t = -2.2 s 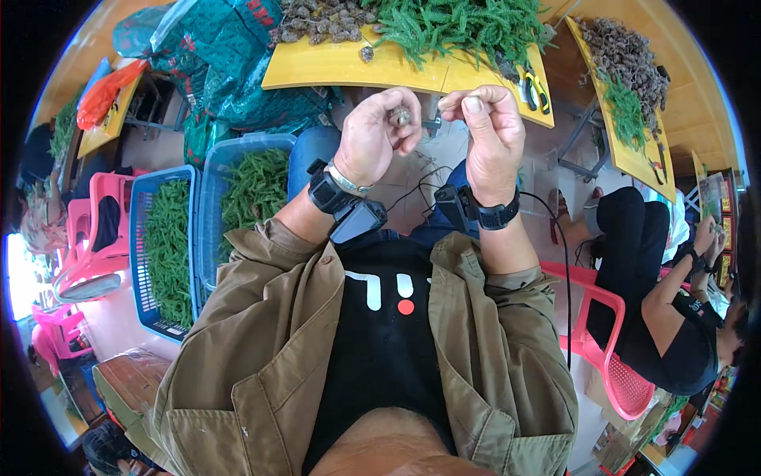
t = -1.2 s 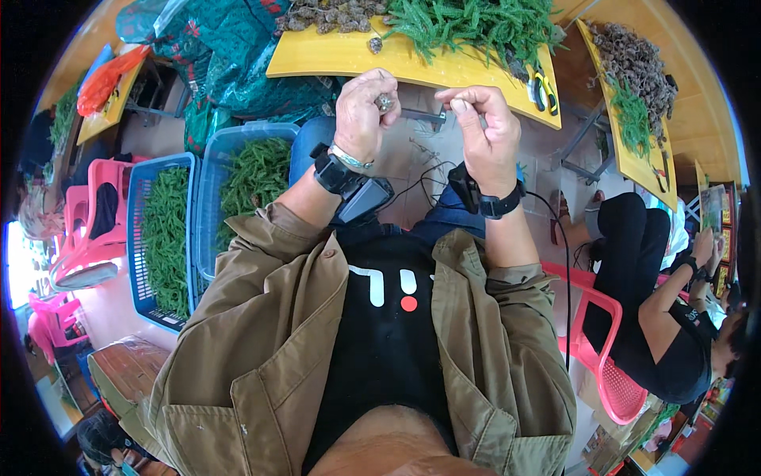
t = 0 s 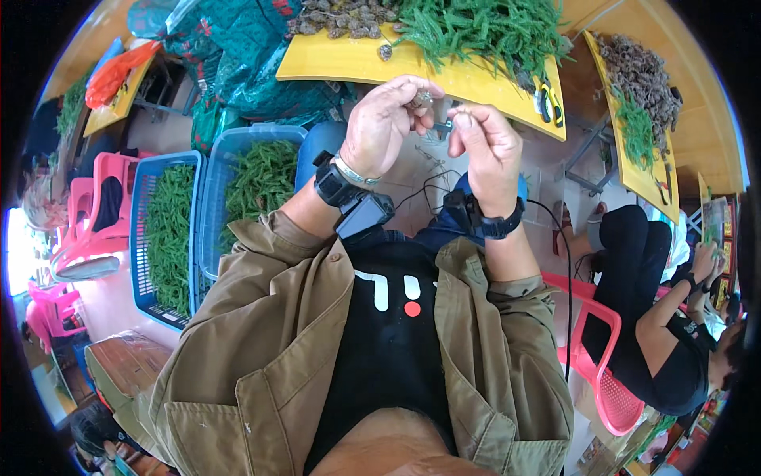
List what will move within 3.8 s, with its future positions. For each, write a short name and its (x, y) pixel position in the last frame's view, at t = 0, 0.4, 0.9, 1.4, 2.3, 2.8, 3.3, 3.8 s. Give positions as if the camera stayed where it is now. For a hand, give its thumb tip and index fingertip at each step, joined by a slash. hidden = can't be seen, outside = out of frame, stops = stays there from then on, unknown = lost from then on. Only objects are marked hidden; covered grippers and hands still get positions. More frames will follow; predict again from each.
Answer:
small brown pine cone on wire: (422, 99) (442, 102) (437, 103) (433, 106) (439, 109) (445, 109) (449, 112) (452, 110)
left hand: (409, 81)/(437, 88) (429, 96)/(453, 94) (430, 105)/(442, 96) (429, 107)/(439, 98) (433, 109)/(447, 104) (439, 104)/(453, 105) (445, 109)/(456, 109) (444, 104)/(462, 99)
right hand: (460, 119)/(451, 115) (454, 116)/(444, 115) (450, 122)/(447, 116) (447, 123)/(443, 118) (452, 120)/(451, 117) (459, 119)/(459, 117) (466, 118)/(469, 117) (463, 119)/(467, 119)

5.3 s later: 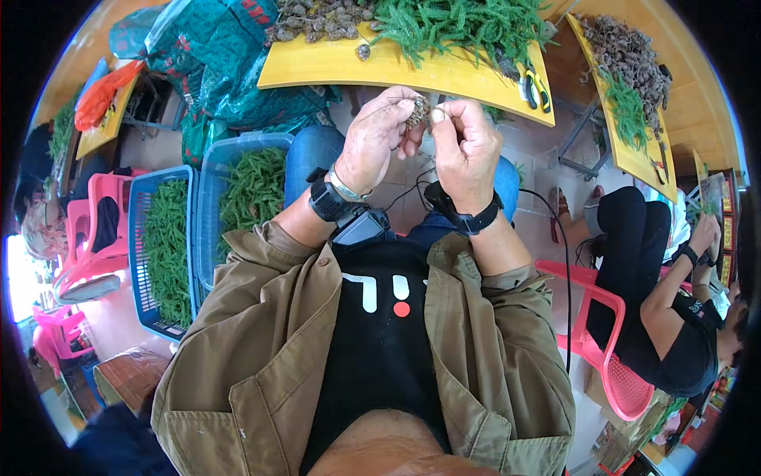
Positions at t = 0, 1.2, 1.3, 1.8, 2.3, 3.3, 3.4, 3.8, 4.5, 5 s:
small brown pine cone on wire: (416, 112) (421, 109) (421, 109) (411, 109) (404, 107) (411, 120) (416, 121) (427, 125) (422, 131) (414, 131)
left hand: (404, 99)/(424, 106) (421, 112)/(426, 105) (419, 113)/(426, 105) (404, 102)/(424, 100) (390, 87)/(413, 96) (411, 96)/(421, 120) (414, 98)/(424, 121) (423, 101)/(434, 125) (421, 109)/(437, 127) (416, 109)/(429, 128)
right hand: (437, 113)/(438, 117) (437, 113)/(440, 118) (435, 113)/(438, 118) (419, 121)/(421, 124) (426, 115)/(428, 117) (434, 116)/(434, 107) (435, 115)/(431, 102) (445, 116)/(434, 104) (438, 115)/(434, 112) (433, 111)/(427, 105)

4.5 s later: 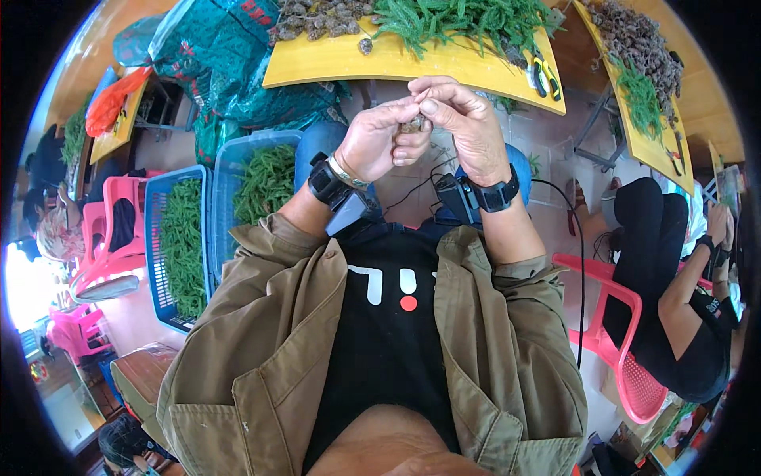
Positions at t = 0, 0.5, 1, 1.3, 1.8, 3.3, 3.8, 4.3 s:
small brown pine cone on wire: (413, 123) (405, 123) (391, 118) (386, 130) (397, 121) (443, 120) (428, 122) (432, 118)
left hand: (411, 100)/(428, 117) (405, 100)/(421, 119) (388, 100)/(402, 116) (390, 108)/(399, 122) (394, 121)/(398, 130) outside outside outside
right hand: (428, 105)/(423, 102) (422, 101)/(416, 96) (409, 107)/(407, 99) (408, 115)/(403, 112) (404, 118)/(408, 115) (449, 98)/(455, 102) (437, 102)/(442, 106) (438, 100)/(445, 104)

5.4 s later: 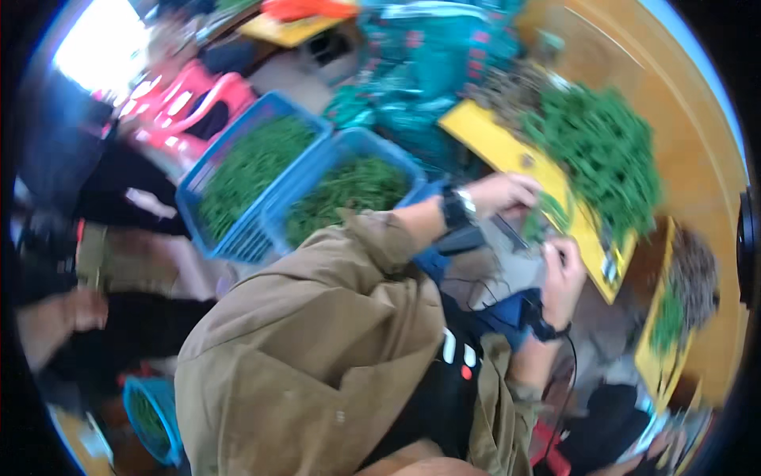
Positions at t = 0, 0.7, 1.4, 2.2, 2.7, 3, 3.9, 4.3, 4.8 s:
small brown pine cone on wire: hidden (519, 264) (535, 231) (494, 218) (462, 189) (460, 194) (475, 207) (493, 222) (550, 204)
green artificial pine sprig: (547, 214) (521, 245) (547, 207) (497, 200) (463, 170) (463, 174) (480, 188) (497, 199) (546, 186)
blue slotted basket of green sprigs: (252, 176) (252, 176) (252, 176) (251, 150) (253, 143) (251, 143) (207, 190) (242, 280) (242, 280)
clear plastic bin of sprigs with pine cones: (342, 194) (342, 194) (342, 194) (342, 194) (342, 194) (342, 194) (342, 194) (342, 194) (361, 172)
left hand: (535, 198)/(538, 200) (525, 244)/(522, 243) (540, 194)/(543, 199) (277, 163)/(277, 163) (267, 172)/(267, 172) (261, 170)/(262, 170) (226, 198)/(224, 199) (300, 165)/(298, 164) (422, 188)/(414, 188)
right hand: (549, 247)/(548, 249) (534, 254)/(538, 260) (551, 230)/(550, 230) (506, 212)/(506, 216) (470, 180)/(472, 183) (469, 185)/(470, 189) (485, 199)/(487, 203) (504, 214)/(505, 217) (557, 197)/(559, 196)

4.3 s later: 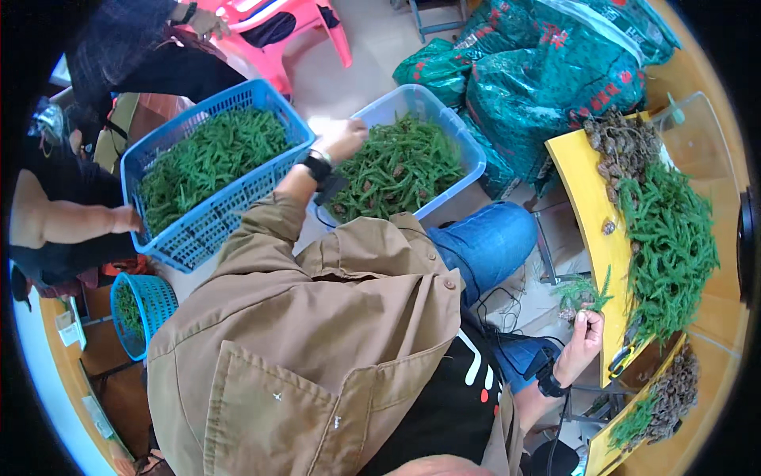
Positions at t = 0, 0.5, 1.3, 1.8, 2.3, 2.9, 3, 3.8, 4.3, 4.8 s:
small brown pine cone on wire: (567, 314) (616, 299) (587, 320) (561, 336) (595, 355) (628, 373) (629, 374) (625, 376) (627, 384) (630, 382)
green artificial pine sprig: (583, 293) (620, 277) (575, 310) (575, 311) (616, 331) (645, 356) (643, 356) (639, 354) (634, 367) (632, 368)
clear plastic bin of sprigs with pine cones: (398, 161) (428, 148) (419, 193) (421, 186) (473, 193) (559, 286) stops
left hand: (366, 139)/(364, 134) (491, 200)/(482, 196) (474, 251)/(469, 243) (473, 245)/(467, 239) (529, 227)/(523, 221) (647, 353)/(644, 353) (648, 348)/(646, 348) (641, 342)/(639, 344) (639, 359)/(651, 350) (622, 367)/(630, 359)
right hand: (582, 313)/(581, 315) (624, 293)/(625, 293) (579, 331)/(582, 331) (573, 334)/(576, 337) (612, 350)/(611, 354) (637, 373)/(637, 373) (637, 375)/(638, 374) (633, 378)/(634, 376) (638, 382)/(637, 380) (639, 382)/(640, 377)

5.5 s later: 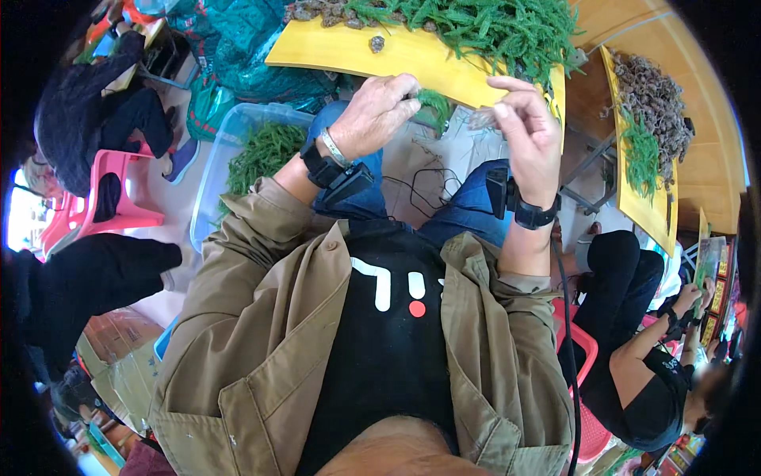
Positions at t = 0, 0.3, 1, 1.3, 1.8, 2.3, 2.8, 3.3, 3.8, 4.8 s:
small brown pine cone on wire: (482, 119) (434, 141) (447, 131) (465, 127) (442, 130) (448, 124) (432, 128) (454, 120) (450, 118) (458, 111)
green artificial pine sprig: (433, 107) (430, 114) (433, 102) (448, 92) (418, 96) (424, 103) (422, 100) (431, 92) (430, 95) (437, 87)
left hand: (414, 105)/(412, 95) (424, 108)/(422, 96) (420, 101)/(428, 83) (413, 84)/(423, 66) (393, 86)/(404, 78) (394, 84)/(411, 73) (396, 87)/(402, 90) (377, 65)/(408, 68) (408, 88)/(419, 92) (420, 104)/(421, 84)
right hand: (505, 102)/(502, 102) (443, 127)/(445, 127) (464, 117)/(467, 114) (488, 113)/(491, 108) (460, 111)/(461, 108) (466, 103)/(467, 103) (451, 113)/(454, 112) (473, 101)/(474, 97) (466, 103)/(470, 100) (474, 99)/(469, 97)

